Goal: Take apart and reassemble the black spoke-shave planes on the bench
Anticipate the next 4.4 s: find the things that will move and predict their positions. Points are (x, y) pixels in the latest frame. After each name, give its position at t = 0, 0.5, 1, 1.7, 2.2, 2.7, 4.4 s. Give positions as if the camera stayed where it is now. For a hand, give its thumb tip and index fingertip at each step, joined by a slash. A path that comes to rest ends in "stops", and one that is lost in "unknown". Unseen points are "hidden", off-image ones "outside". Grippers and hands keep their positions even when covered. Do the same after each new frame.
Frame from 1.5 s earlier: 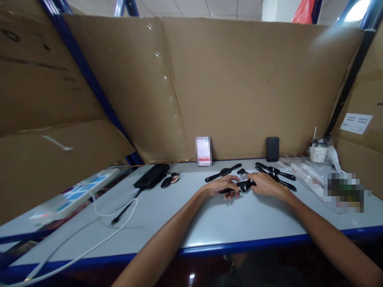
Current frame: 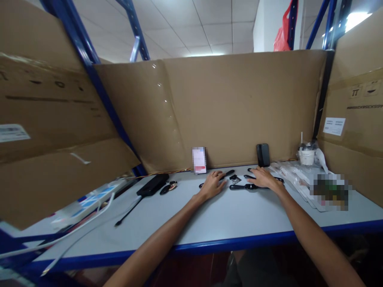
left hand: (226, 180)/(228, 174) (223, 182)/(225, 181) (225, 184)/(228, 183) (223, 184)/(227, 179) (222, 183)/(221, 177) unknown
right hand: (248, 180)/(250, 172) (244, 190)/(248, 177) (245, 185)/(248, 176) (247, 186)/(248, 178) (247, 186)/(248, 178) (247, 186)/(248, 177) (246, 182)/(247, 177)

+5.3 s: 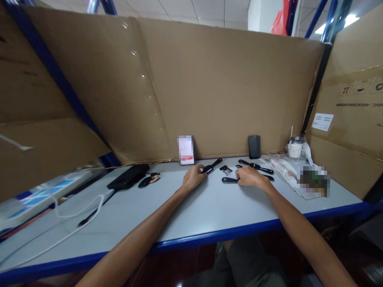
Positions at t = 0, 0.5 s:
black spokeshave plane: (239, 181) (218, 187)
right hand: (243, 182)/(238, 181) (217, 185)/(217, 177)

